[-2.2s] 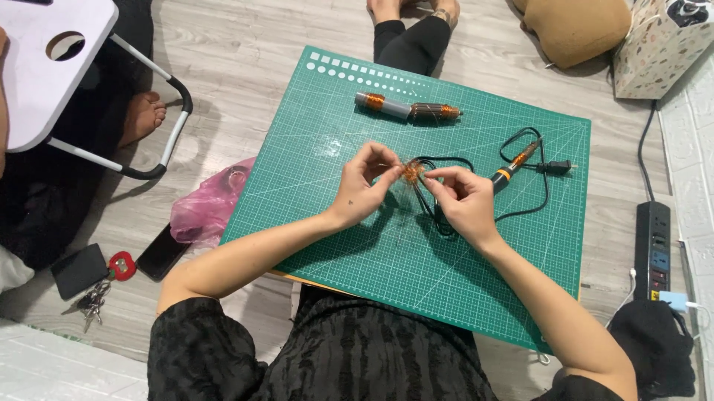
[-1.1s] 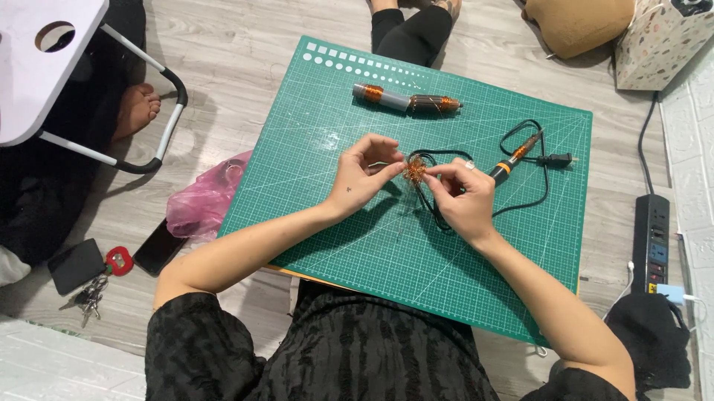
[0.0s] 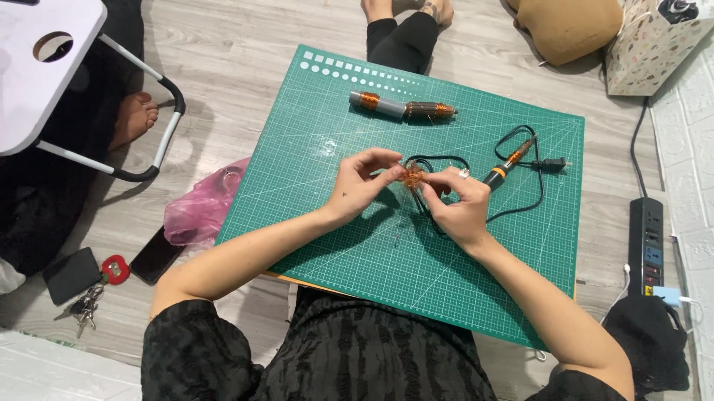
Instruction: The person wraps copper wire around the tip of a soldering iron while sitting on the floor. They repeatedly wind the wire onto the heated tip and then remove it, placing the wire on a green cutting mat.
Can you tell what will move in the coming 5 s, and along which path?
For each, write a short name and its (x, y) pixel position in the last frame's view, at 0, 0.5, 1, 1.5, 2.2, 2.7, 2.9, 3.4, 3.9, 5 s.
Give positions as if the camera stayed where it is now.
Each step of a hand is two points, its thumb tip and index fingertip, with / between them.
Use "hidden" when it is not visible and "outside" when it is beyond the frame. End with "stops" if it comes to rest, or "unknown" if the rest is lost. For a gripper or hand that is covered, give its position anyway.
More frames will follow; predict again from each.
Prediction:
tangled copper wire bundle: (412, 177) (412, 175) (407, 174) (415, 179) (414, 178) (413, 177) (411, 176) (409, 188) (389, 176) (399, 187)
left hand: (399, 167)/(398, 153) (402, 170)/(396, 159) (391, 159)/(379, 155) (404, 178)/(397, 160) (405, 178)/(404, 158) (395, 168)/(399, 150) (390, 164)/(394, 150) (379, 146)/(374, 155) (365, 131)/(354, 131) (384, 173)/(362, 116)
right hand: (422, 182)/(419, 180) (420, 179)/(421, 178) (420, 181)/(419, 179) (420, 182)/(422, 183) (420, 182)/(421, 184) (419, 180)/(421, 182) (419, 181)/(420, 183) (420, 186)/(419, 184) (429, 187)/(435, 190) (467, 167)/(470, 167)

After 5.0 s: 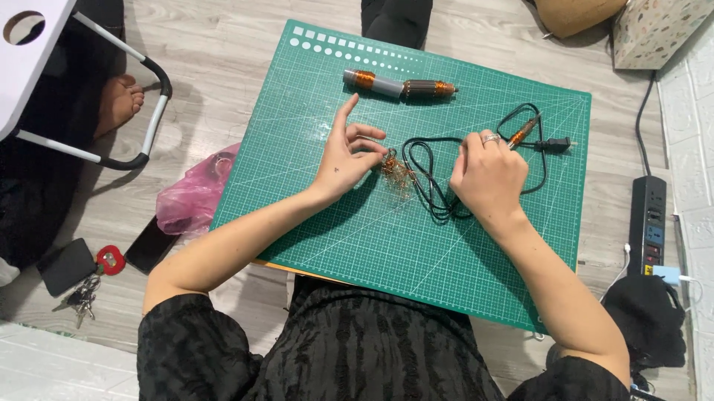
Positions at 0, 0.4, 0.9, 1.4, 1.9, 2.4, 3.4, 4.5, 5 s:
tangled copper wire bundle: (394, 172) (399, 177) (420, 171) (426, 179) (428, 178) (430, 178) (430, 184) (431, 172) (423, 169)
left hand: (378, 156)/(353, 97) (385, 158)/(355, 88) (395, 158)/(359, 81) (320, 83)/(298, 47) (314, 88)/(296, 42) (408, 157)/(408, 161) (401, 163)/(410, 165) (399, 156)/(425, 148) (394, 151)/(407, 156)
right hand: (464, 149)/(468, 149) (417, 164)/(415, 148) (408, 172)/(415, 140) (438, 153)/(432, 147) (439, 153)/(436, 151) (420, 166)/(419, 165) (421, 168)/(421, 169) (413, 175)/(432, 158) (414, 172)/(422, 160)

